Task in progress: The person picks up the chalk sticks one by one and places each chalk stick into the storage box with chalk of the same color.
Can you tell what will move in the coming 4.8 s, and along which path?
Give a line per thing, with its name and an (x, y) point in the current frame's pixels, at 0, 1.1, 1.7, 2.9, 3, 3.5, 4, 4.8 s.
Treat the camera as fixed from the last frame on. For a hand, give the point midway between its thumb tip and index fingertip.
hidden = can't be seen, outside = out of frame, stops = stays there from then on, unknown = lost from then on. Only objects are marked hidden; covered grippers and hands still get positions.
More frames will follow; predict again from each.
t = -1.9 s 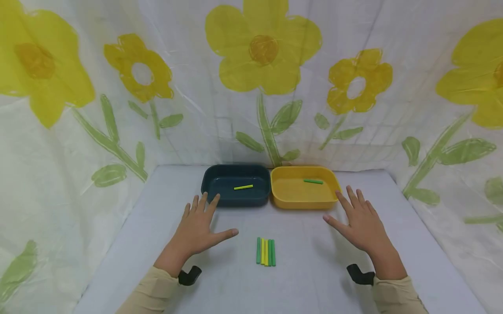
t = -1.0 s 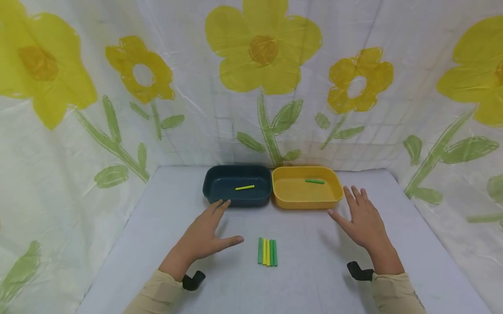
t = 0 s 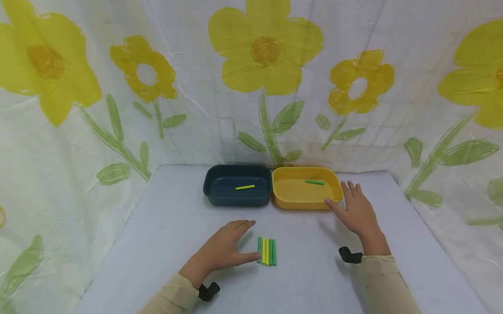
green chalk stick: (259, 249) (259, 249) (259, 249) (260, 249) (260, 248) (262, 242) (267, 235) (275, 221)
left hand: (255, 238) (261, 251) (259, 252) (259, 251) (259, 251) (261, 244) (266, 236) (274, 222)
right hand: (332, 192) (323, 188) stops

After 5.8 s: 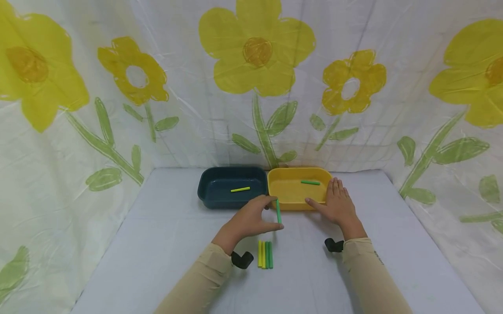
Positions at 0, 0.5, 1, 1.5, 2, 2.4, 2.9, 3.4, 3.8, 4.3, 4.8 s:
green chalk stick: (278, 212) (280, 205) (283, 200) (283, 197) (284, 193) (284, 192) (284, 190) (284, 190) (288, 195) (298, 186) (298, 186)
left hand: (278, 213) (279, 207) (281, 202) (282, 197) (282, 193) (282, 193) (282, 191) (281, 191) (282, 191) (282, 197) (274, 216)

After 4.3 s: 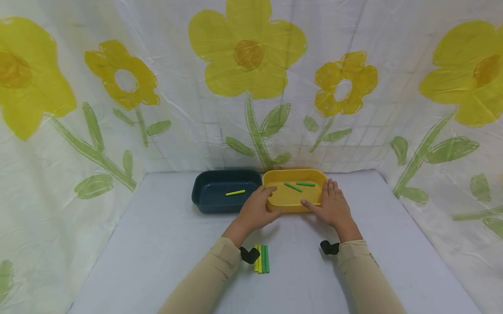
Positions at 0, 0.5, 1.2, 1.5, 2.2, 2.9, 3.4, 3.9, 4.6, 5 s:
left hand: (277, 200) (269, 219) (264, 240) (263, 244) (264, 254) (263, 258) stops

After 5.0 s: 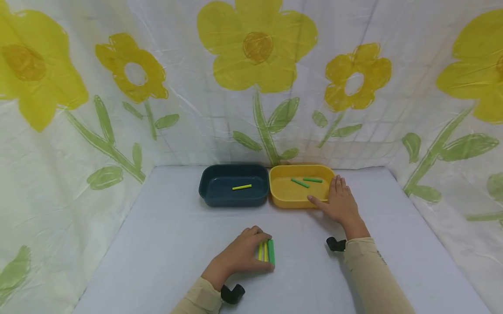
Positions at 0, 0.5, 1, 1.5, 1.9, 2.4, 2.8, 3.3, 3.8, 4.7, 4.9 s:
green chalk stick: (270, 251) (270, 247) (271, 240) (273, 237) (274, 235) (274, 233) (274, 233) (274, 231) (277, 227) (282, 220) (282, 218)
left hand: (270, 253) (270, 247) (271, 241) (273, 237) (274, 236) (274, 234) (274, 234) (275, 231) (277, 227) (281, 220) (283, 218)

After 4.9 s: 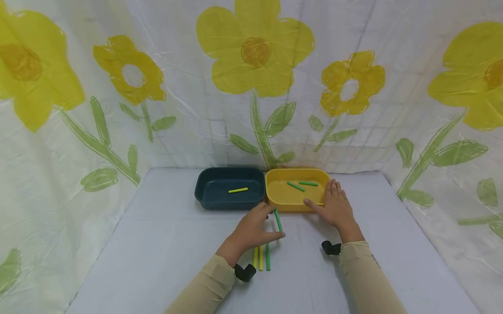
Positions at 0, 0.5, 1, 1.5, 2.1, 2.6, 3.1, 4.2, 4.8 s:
green chalk stick: (278, 221) (278, 216) (277, 209) (278, 204) (279, 200) (280, 198) (280, 195) (278, 194) (276, 198)
left hand: (279, 221) (278, 217) (277, 209) (277, 205) (279, 202) (279, 200) (279, 196) stops

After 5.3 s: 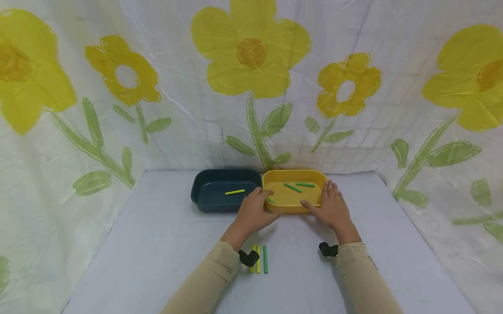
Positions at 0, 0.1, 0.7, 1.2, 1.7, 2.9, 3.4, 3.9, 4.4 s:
left hand: (274, 203) (274, 205) (269, 221) (266, 235) (265, 247) (265, 260) (265, 259) (266, 256) (265, 253)

